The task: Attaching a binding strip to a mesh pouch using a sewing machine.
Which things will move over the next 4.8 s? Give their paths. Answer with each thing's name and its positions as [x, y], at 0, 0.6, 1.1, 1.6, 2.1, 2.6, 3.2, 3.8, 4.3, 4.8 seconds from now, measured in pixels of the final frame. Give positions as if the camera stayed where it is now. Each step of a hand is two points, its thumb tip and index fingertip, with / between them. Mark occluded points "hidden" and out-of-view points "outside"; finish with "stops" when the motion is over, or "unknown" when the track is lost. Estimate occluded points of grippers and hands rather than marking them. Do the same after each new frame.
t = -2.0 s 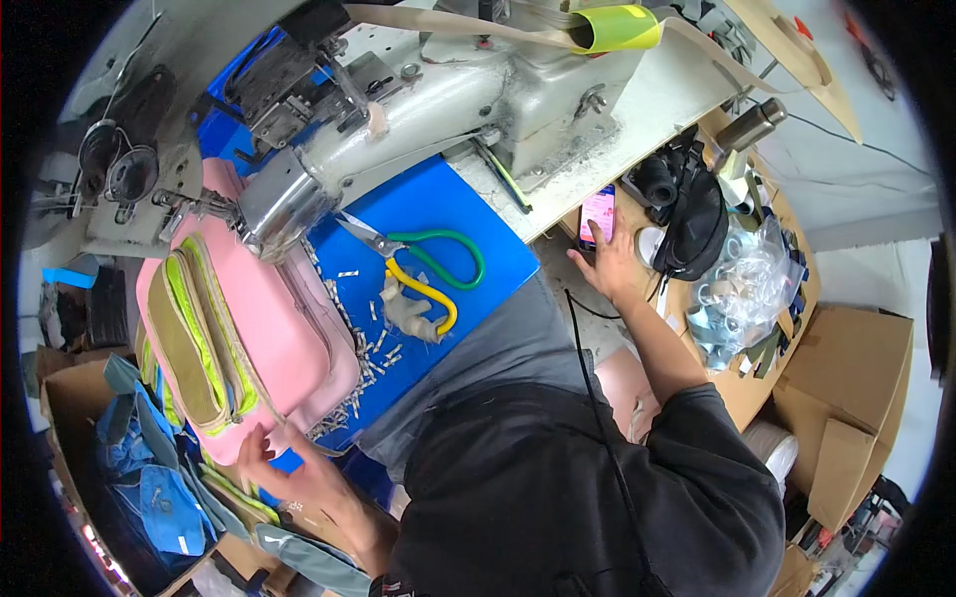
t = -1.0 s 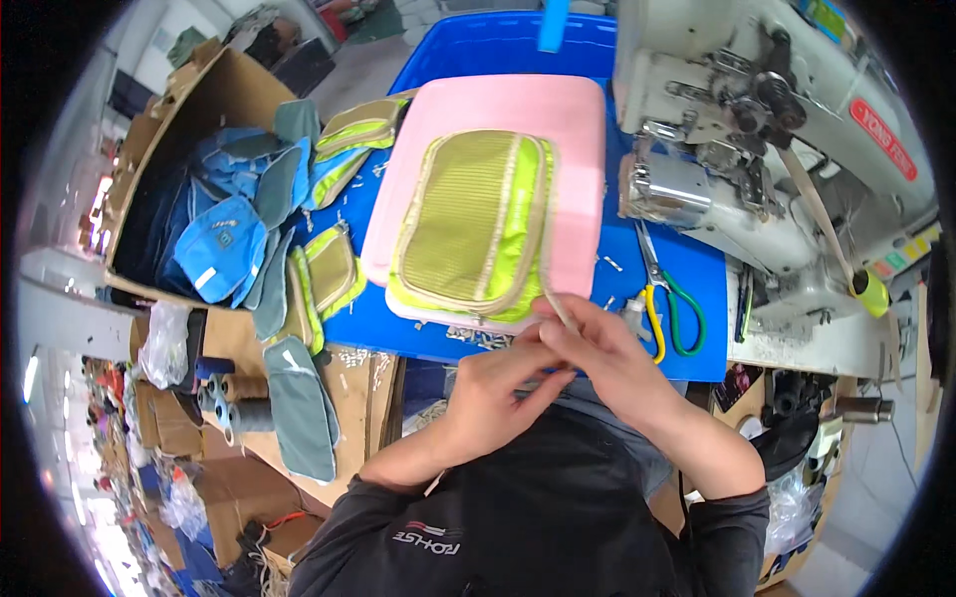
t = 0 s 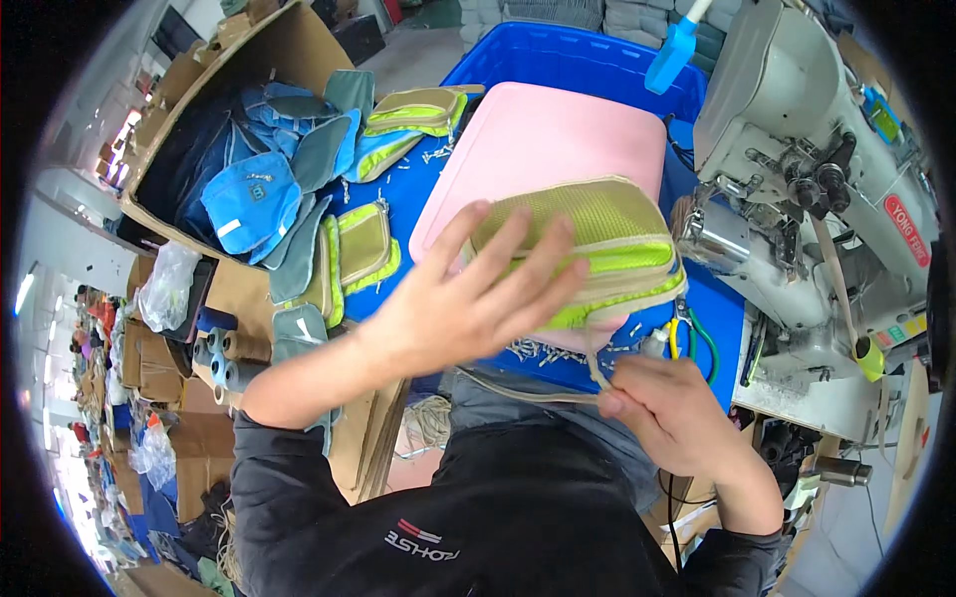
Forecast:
green and khaki mesh pouch: [586, 251] [593, 282] [497, 296] [522, 295] [500, 380] [428, 401] [486, 349] [494, 404] [355, 369] [569, 160]
beige binding strip: [597, 373] [515, 394] [735, 324] [575, 360] [640, 339] [630, 344] [692, 358] [587, 360] [654, 422] [682, 322]
left hand: [528, 295]/[555, 251] [520, 302]/[532, 277] [400, 224]/[403, 210] [502, 310]/[515, 294] [522, 338]/[564, 303] [506, 367]/[484, 329] [464, 324]/[412, 300] [512, 401]/[526, 333] [326, 310]/[326, 309] [547, 232]/[536, 209]
right hand: [600, 400]/[621, 397] [538, 390]/[570, 412] [775, 346]/[803, 317] [572, 372]/[570, 350] [639, 355]/[640, 329] [682, 367]/[710, 362] [647, 390]/[669, 352] [590, 384]/[603, 371] [732, 434]/[743, 443] [692, 367]/[679, 299]

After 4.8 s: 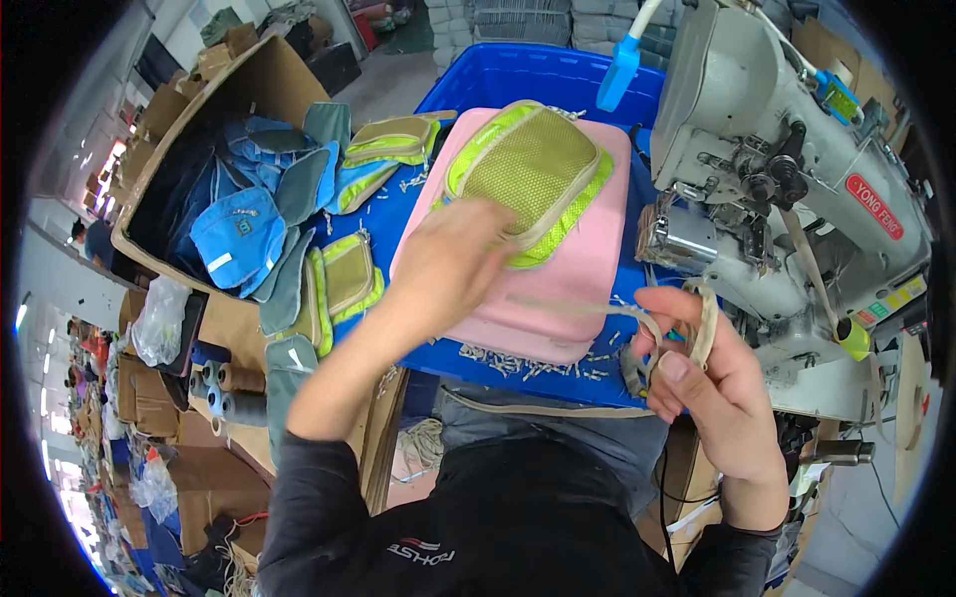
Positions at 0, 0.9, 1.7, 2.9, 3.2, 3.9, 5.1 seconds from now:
beige binding strip: [645, 321] [416, 309] [473, 310] [377, 360] [379, 365] [321, 426] [395, 357]
scissors with green and yellow handles: [645, 351] [645, 351] [660, 332] [468, 395] [474, 393] [435, 361] [485, 390]
left hand: [515, 250]/[502, 229] [314, 389]/[332, 381] [428, 347]/[421, 332] [332, 396]/[359, 402] [392, 385]/[389, 364] [285, 367]/[298, 377] [374, 367]/[398, 391]
right hand: [658, 362]/[641, 299] [610, 202]/[554, 116] [670, 371]/[686, 335] [473, 443]/[478, 426] [480, 462]/[497, 416] [450, 418]/[468, 365] [474, 452]/[490, 421]

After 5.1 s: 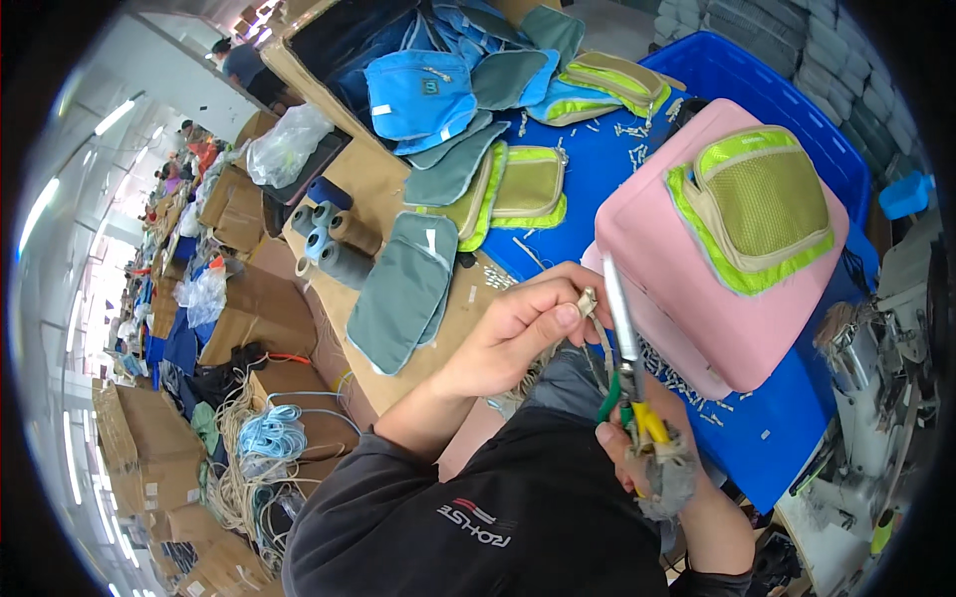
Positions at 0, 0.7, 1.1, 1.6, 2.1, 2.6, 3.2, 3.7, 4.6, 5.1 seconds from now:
green and khaki mesh pouch: [753, 204] [753, 204] [753, 204] [753, 204] [753, 204] [717, 287] [682, 308] [732, 320] [751, 370] [752, 349]
beige binding strip: [590, 310] [298, 374] [664, 355] [744, 366] [744, 408] [770, 400] [763, 359] [788, 366] [800, 389] [811, 381]
scissors with green and yellow handles: [630, 382] [805, 437] [792, 444] [828, 434] stops
left hand: [568, 311]/[567, 344] [203, 293]/[218, 293] [640, 368]/[657, 376] [765, 302]/[768, 326] [760, 363]/[752, 372] [744, 314]/[737, 251] [764, 284]/[768, 255] [803, 308]/[809, 293] [803, 366]/[815, 352] [819, 348]/[820, 343]
right hand: [589, 438]/[617, 414] [787, 453]/[799, 441] [772, 462]/[795, 434] [714, 440]/[700, 439] [730, 429]/[729, 429] [761, 418]/[762, 418] [754, 384]/[753, 384] [772, 388]/[775, 391] [787, 410]/[791, 423] [794, 409]/[793, 411]

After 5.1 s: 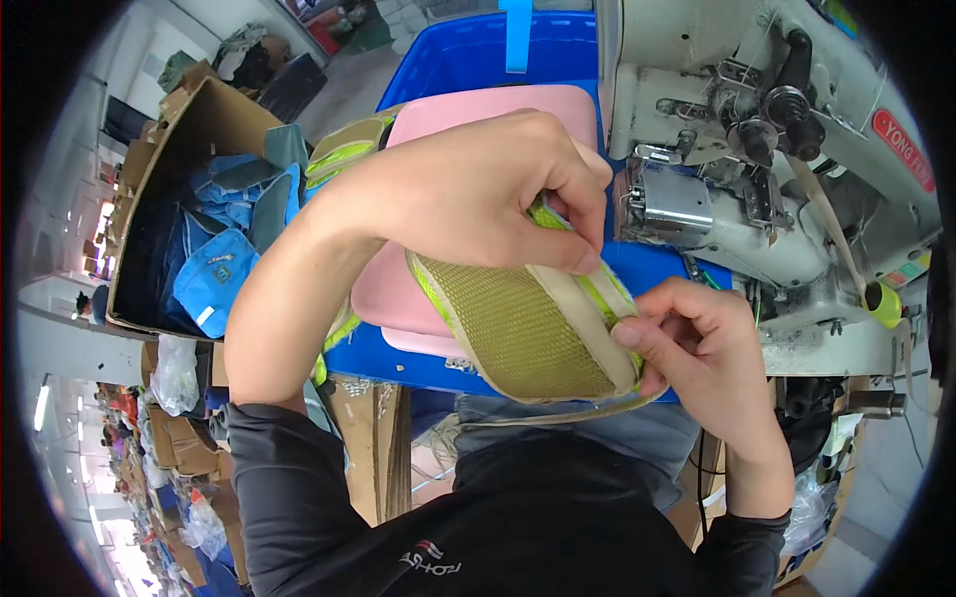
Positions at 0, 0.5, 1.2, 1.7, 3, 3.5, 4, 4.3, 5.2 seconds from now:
green and khaki mesh pouch: [526, 316] [524, 293] [542, 234] [549, 234] [568, 202] [568, 202] [568, 202] [568, 202] [547, 197]
beige binding strip: [609, 296] [607, 264] [627, 324] [629, 322] [643, 463] [539, 526] [371, 573] [616, 540] [614, 343]
left hand: [578, 266]/[578, 258] [577, 235]/[579, 231] [606, 156]/[627, 136] [607, 129]/[618, 104] [499, 467]/[495, 462] [270, 534]/[282, 550] [149, 559]/[143, 567] [354, 354]/[322, 316] [613, 300]/[634, 266]
right hand: [620, 332]/[624, 331] [618, 295]/[620, 315] [632, 221]/[620, 249] [632, 215]/[626, 250] [902, 355]/[893, 293] unknown

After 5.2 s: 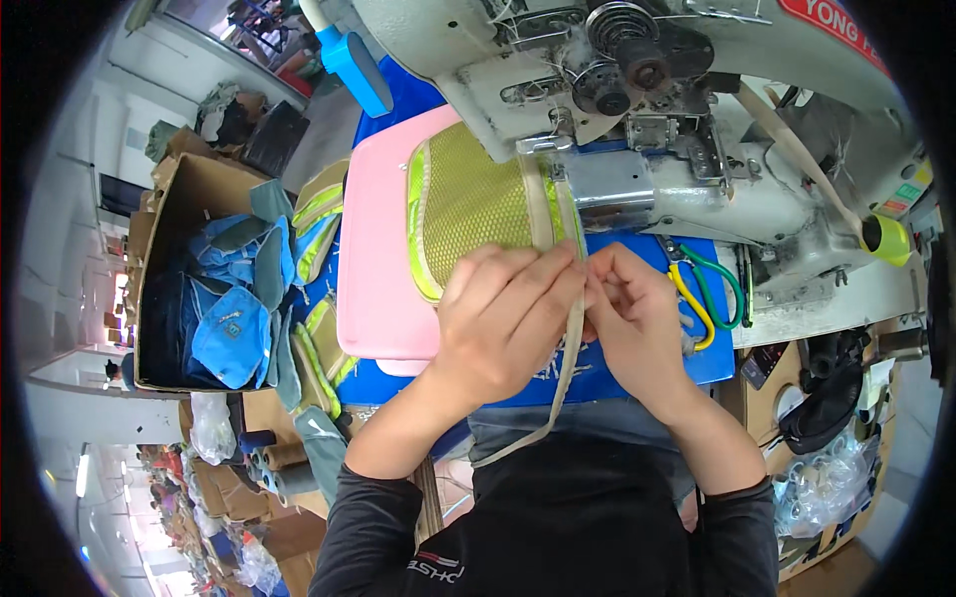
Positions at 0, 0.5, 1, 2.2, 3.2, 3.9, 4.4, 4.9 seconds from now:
green and khaki mesh pouch: [490, 209] [484, 195] [466, 174] [427, 192] [458, 235] [454, 214] [447, 202] [431, 186]
beige binding strip: [572, 343] [570, 326] [531, 299] [540, 320] [553, 337] [564, 326] [560, 309] [525, 292]
left hand: [562, 301]/[570, 264] [566, 291]/[573, 253] [544, 246]/[547, 221] [542, 258]/[557, 233] [554, 302]/[565, 269] [557, 289]/[571, 253] [566, 271]/[573, 237] [533, 247]/[541, 220]
right hand: [574, 279]/[575, 288] [572, 264]/[573, 268] [561, 236]/[560, 241] [553, 240]/[552, 250] [575, 250]/[573, 257] [583, 237]/[568, 236] [566, 235]/[559, 238] [533, 248]/[537, 254]

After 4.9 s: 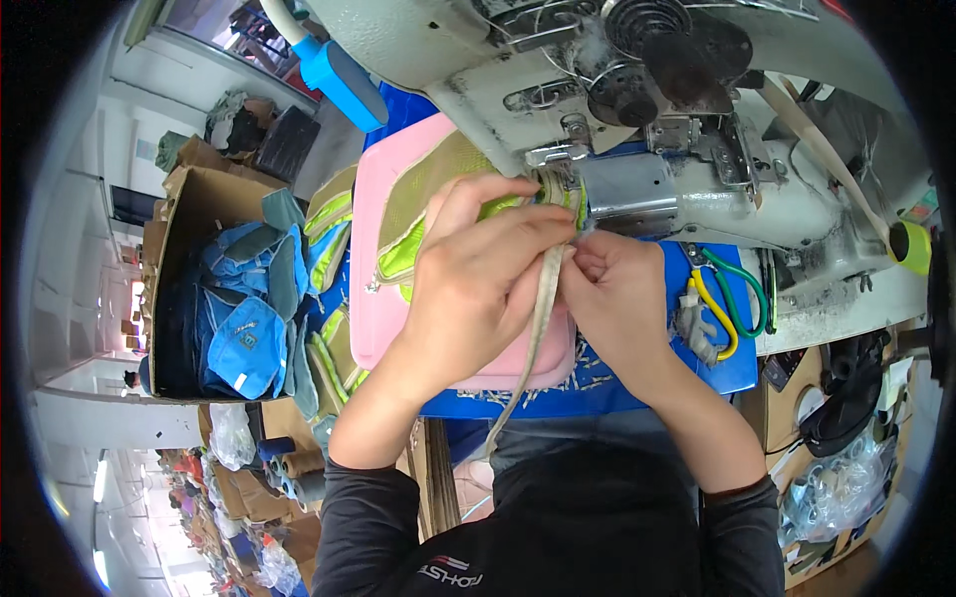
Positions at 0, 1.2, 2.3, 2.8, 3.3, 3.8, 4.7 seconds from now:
green and khaki mesh pouch: [441, 194] [497, 277] [509, 254] [504, 222] [492, 197] [478, 177] [464, 163]
beige binding strip: [542, 306] [568, 329] [595, 271] [593, 356] [579, 340] [572, 337] [540, 319]
left hand: [549, 260]/[557, 231] [563, 291]/[574, 249] [594, 359]/[595, 320] [590, 328]/[598, 298] [581, 298]/[589, 265] [573, 287]/[584, 261] [547, 266]/[560, 236]
right hand: [550, 257]/[554, 263] [568, 263]/[567, 268] [597, 263]/[593, 256] [593, 252]/[584, 238] [593, 245]/[580, 245] [580, 251]/[576, 253] [552, 262]/[551, 263]

